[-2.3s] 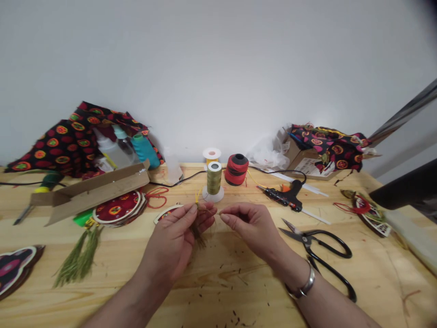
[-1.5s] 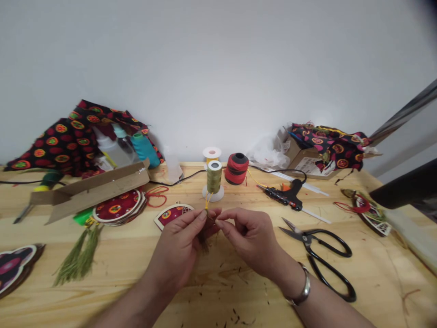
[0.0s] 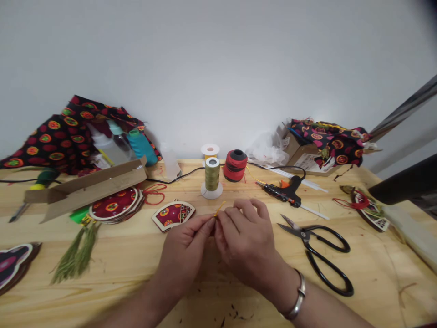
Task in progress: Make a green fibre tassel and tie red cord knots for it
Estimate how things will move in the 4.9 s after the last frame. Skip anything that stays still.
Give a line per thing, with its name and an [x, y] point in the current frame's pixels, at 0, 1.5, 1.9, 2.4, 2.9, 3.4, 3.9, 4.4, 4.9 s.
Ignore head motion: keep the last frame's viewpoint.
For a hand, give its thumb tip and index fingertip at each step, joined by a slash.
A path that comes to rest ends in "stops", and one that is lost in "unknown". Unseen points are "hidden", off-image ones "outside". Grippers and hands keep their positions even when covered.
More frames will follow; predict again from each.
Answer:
green tassel with yellow cord loop: [215, 218] [189, 211] [213, 218] [221, 222] stops
left hand: [218, 221]/[224, 214] [195, 200]/[200, 202] [217, 218]/[224, 223] [224, 223]/[223, 240] [218, 219]/[222, 239] [221, 223]/[222, 240] [221, 224]/[223, 234] [219, 220]/[223, 228] [219, 222]/[220, 239]
right hand: [222, 224]/[219, 224] [247, 194]/[241, 204] [220, 213]/[216, 213] [219, 218]/[223, 227] [222, 213]/[225, 221] stops

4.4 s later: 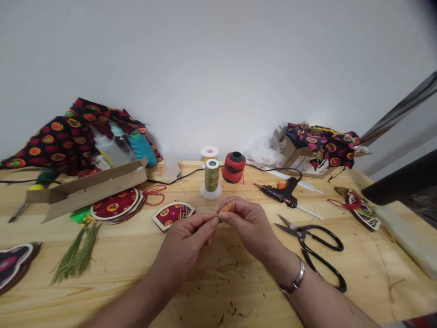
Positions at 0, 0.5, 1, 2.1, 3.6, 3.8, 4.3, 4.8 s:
green tassel with yellow cord loop: [219, 218] [220, 219] [219, 219] [205, 209] [222, 224] [217, 217] [210, 215] [210, 212]
left hand: [218, 219]/[222, 227] [219, 222]/[220, 237] [218, 222]/[220, 233] [204, 208]/[207, 218] [221, 224]/[219, 245] [215, 217]/[215, 236] [209, 215]/[213, 229] [208, 213]/[210, 228]
right hand: [220, 215]/[223, 223] [221, 214]/[224, 223] [221, 215]/[225, 223] [207, 237]/[202, 230] [224, 213]/[221, 215] [221, 214]/[221, 221] [215, 225]/[214, 231] [214, 231]/[216, 239]

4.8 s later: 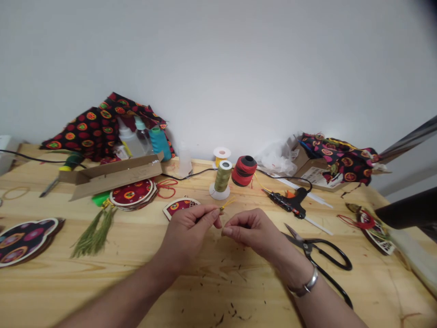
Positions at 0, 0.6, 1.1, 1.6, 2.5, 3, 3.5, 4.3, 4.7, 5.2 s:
green tassel with yellow cord loop: [221, 210] [225, 215] [227, 218] [227, 217] [227, 216] [222, 212] [220, 211] [234, 231] [224, 213] [220, 209]
left hand: [218, 211]/[220, 226] [224, 217]/[228, 230] [227, 220]/[226, 238] [225, 214]/[228, 232] [222, 222]/[230, 222] [219, 215]/[223, 220] [218, 213]/[222, 217] [228, 232]/[234, 241] [219, 216]/[223, 224] [216, 213]/[219, 219]
right hand: [223, 230]/[224, 237] [229, 217]/[223, 213] [228, 218]/[230, 219] [230, 214]/[231, 218] [229, 215]/[229, 218] [226, 218]/[220, 221] [225, 221]/[215, 226] [237, 215]/[234, 219] [228, 222]/[225, 229] [223, 229]/[224, 241]

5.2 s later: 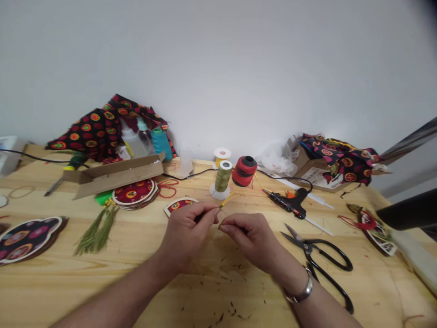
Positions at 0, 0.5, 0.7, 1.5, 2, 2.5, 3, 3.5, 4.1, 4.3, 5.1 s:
green tassel with yellow cord loop: [220, 209] [221, 209] [221, 209] [221, 209] [236, 231] [223, 211] [223, 212] [222, 211] [230, 220] [229, 219] [220, 209]
left hand: [216, 212]/[220, 218] [218, 212]/[221, 217] [218, 213]/[223, 217] [219, 213]/[223, 215] [229, 231]/[237, 240] [220, 213]/[224, 220] [224, 214]/[227, 219] [223, 211]/[220, 220] [229, 220]/[224, 232] [227, 219]/[222, 233] [221, 209]/[220, 217]
right hand: [223, 228]/[224, 240] [224, 232]/[225, 243] [226, 233]/[224, 245] [227, 233]/[226, 240] [239, 214]/[236, 220] [230, 220]/[227, 229] [222, 231]/[223, 245] [225, 226]/[218, 228] [234, 211]/[237, 221] [232, 210]/[235, 220] [223, 222]/[216, 211]

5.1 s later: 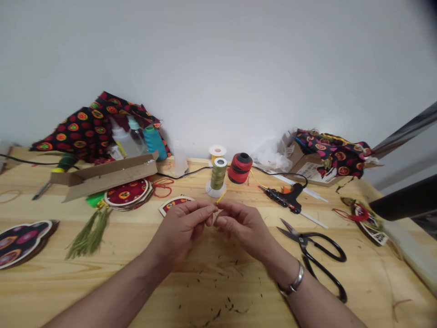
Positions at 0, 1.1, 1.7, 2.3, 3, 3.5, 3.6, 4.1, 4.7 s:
green tassel with yellow cord loop: [215, 207] [216, 209] [229, 226] [216, 209] [214, 209] [215, 208] [215, 208] [221, 219] [222, 214]
left hand: [215, 207]/[215, 215] [216, 214]/[222, 214] [226, 226]/[228, 237] [214, 212]/[219, 218] [212, 210]/[212, 221] [212, 210]/[215, 217] [211, 210]/[215, 216] [220, 220]/[228, 226] [219, 215]/[222, 224]
right hand: [217, 220]/[211, 209] [222, 224]/[217, 228] [231, 214]/[229, 221] [219, 222]/[215, 232] [225, 226]/[217, 227] [227, 230]/[220, 234] [227, 233]/[220, 237] [233, 221]/[224, 223] [226, 219]/[223, 227]

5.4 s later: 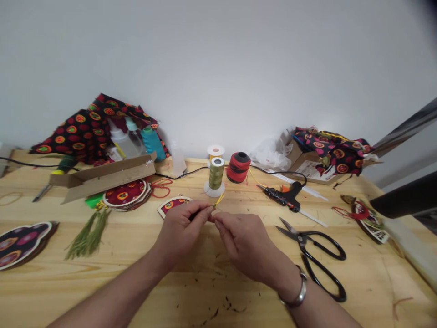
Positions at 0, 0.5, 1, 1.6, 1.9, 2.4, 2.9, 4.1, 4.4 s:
green tassel with yellow cord loop: [213, 208] [213, 209] [217, 212] [224, 220] [218, 210] [217, 210] [219, 215] stops
left hand: [212, 209]/[217, 215] [211, 210]/[215, 216] [214, 215]/[220, 215] [221, 221]/[224, 230] [216, 210]/[217, 222] [215, 211]/[217, 221] [217, 214]/[218, 227] [217, 214]/[215, 228] [219, 215]/[219, 229]
right hand: [222, 226]/[215, 229] [222, 231]/[218, 233] [228, 224]/[219, 224] [223, 214]/[221, 219] [224, 212]/[220, 211] [220, 211]/[217, 214] [222, 214]/[221, 215] [218, 217]/[218, 214] [218, 214]/[219, 218]

